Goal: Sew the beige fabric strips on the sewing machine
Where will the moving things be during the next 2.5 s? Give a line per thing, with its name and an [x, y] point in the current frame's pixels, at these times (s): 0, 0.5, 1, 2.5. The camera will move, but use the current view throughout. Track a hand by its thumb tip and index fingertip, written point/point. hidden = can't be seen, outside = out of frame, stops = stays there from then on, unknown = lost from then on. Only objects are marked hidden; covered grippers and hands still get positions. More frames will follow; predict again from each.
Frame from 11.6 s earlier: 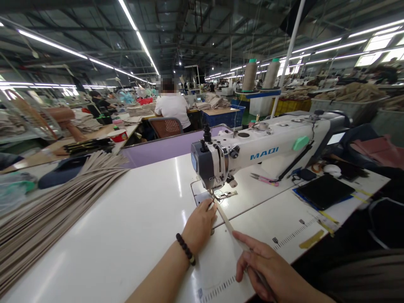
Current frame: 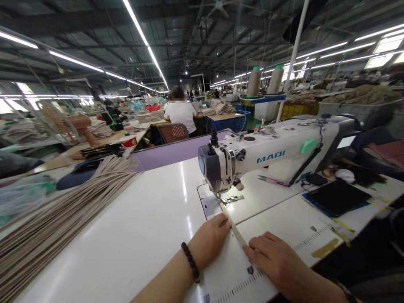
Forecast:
beige fabric strip: [235, 231] [227, 214] [223, 207] [220, 202]
left hand: [227, 229]/[236, 228] [229, 229]/[234, 229] [224, 223]/[229, 220] [207, 191]/[212, 191]
right hand: [255, 255]/[244, 252] [239, 238]/[233, 231] [231, 220]/[228, 217] [228, 215]/[229, 215]

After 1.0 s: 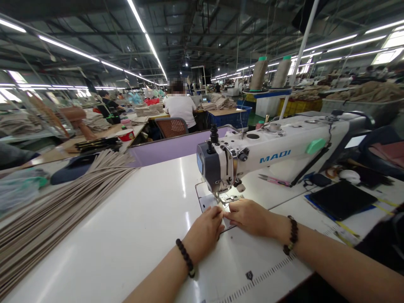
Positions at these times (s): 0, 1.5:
left hand: [222, 224]/[228, 221] [206, 189]/[211, 190]

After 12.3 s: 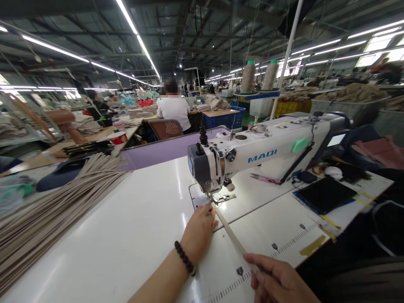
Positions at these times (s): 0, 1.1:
right hand: [251, 268]/[241, 259] [239, 250]/[232, 243]

